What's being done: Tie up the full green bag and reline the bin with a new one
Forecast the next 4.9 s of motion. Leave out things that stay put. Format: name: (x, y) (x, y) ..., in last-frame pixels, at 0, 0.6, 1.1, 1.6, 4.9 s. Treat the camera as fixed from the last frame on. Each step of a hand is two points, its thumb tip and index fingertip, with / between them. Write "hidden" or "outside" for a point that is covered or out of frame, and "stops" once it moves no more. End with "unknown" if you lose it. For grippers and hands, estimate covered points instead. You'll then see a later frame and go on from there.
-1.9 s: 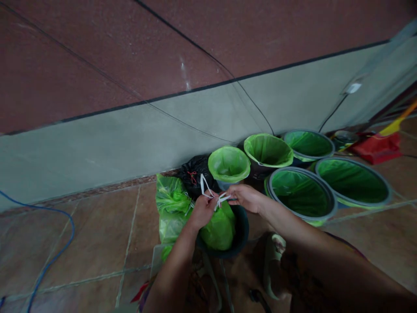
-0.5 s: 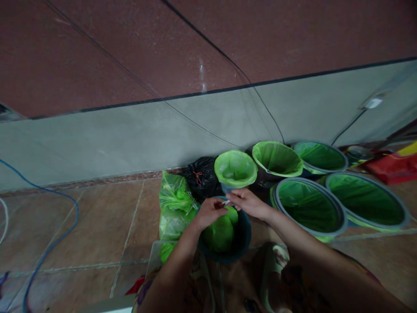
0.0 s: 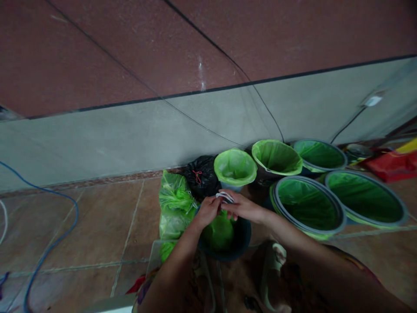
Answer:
full green drawstring trash bag: (219, 232) (220, 228) (220, 230) (223, 231) (179, 178)
left hand: (222, 197)/(224, 208) (224, 202)/(223, 203) (223, 205)/(224, 205) (221, 199)/(221, 195) (186, 199)/(184, 186)
right hand: (221, 207)/(216, 195) (234, 205)/(238, 209) (234, 207)/(231, 210) (221, 199)/(222, 207) (197, 185)/(193, 175)

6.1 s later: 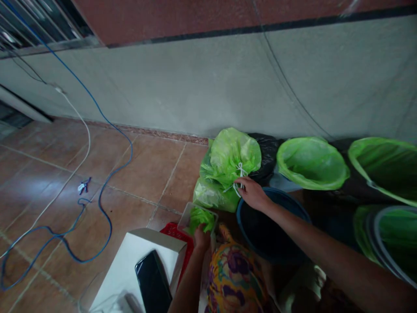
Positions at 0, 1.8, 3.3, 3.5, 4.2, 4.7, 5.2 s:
empty green bin liner: (201, 220) (362, 243) (324, 238) (319, 239) (324, 240) (394, 279) (367, 271)
left hand: (207, 232)/(207, 225) (251, 183)/(247, 185) (236, 192)/(238, 185) (248, 194)/(242, 189) (233, 190)/(237, 183) (302, 205)/(300, 203) (268, 200)/(273, 193)

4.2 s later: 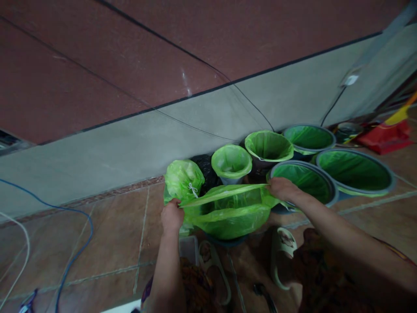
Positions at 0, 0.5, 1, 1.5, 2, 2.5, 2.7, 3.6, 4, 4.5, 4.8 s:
empty green bin liner: (229, 211) (239, 213) (238, 216) (238, 230) (237, 232) (231, 224) (223, 222) (228, 228) (232, 228) stops
left hand: (180, 210)/(182, 203) (213, 197)/(214, 196) (200, 204)/(202, 198) (214, 202)/(212, 199) (212, 200)/(211, 193) (200, 200)/(204, 199) (191, 201)/(195, 198) (207, 206)/(206, 205) (209, 203)/(211, 202) (204, 205)/(203, 204) (210, 200)/(212, 203)
right hand: (265, 188)/(268, 193) (228, 204)/(221, 193) (238, 187)/(236, 189) (226, 210)/(222, 189) (222, 204)/(217, 196) (231, 183)/(229, 185) (236, 177)/(234, 181) (231, 204)/(225, 194) (229, 195)/(230, 198) (230, 191)/(229, 194) (226, 193)/(232, 200)

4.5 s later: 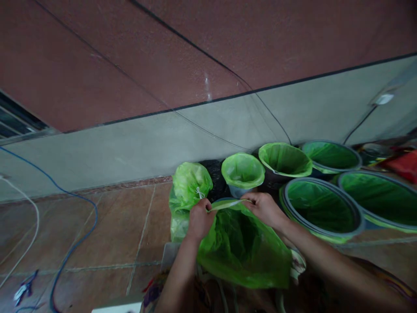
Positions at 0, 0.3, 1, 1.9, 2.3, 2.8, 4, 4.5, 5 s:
empty green bin liner: (243, 245) (243, 245) (245, 246) (242, 249) (246, 250) (236, 234) (239, 227) (238, 224) (241, 223)
left hand: (213, 212)/(212, 212) (220, 208)/(221, 212) (224, 212)/(226, 216) (213, 208)/(215, 209) (213, 211)/(217, 210) (202, 209)/(202, 211) (207, 210)/(206, 216) (201, 214)/(202, 207) (192, 215)/(197, 213)
right hand: (243, 202)/(241, 205) (239, 203)/(244, 211) (237, 205)/(235, 210) (241, 219)/(235, 197) (233, 203)/(229, 206) (252, 192)/(252, 198) (247, 200)/(247, 205) (251, 197)/(249, 202) (261, 193)/(259, 197)

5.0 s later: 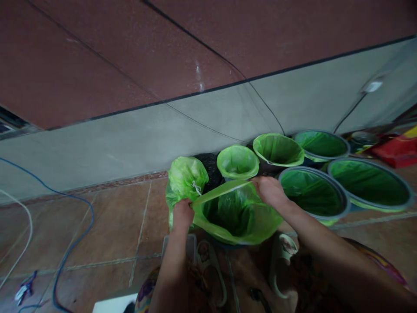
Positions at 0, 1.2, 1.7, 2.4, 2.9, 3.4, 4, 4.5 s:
empty green bin liner: (236, 213) (234, 209) (223, 215) (224, 216) (227, 218) (226, 217) (227, 216) (225, 214)
left hand: (188, 208)/(193, 206) (199, 222)/(198, 231) (198, 218)/(202, 225) (203, 218)/(208, 205) (207, 213)/(210, 215) (197, 213)/(199, 220) (202, 206)/(204, 208) (200, 204)/(202, 206)

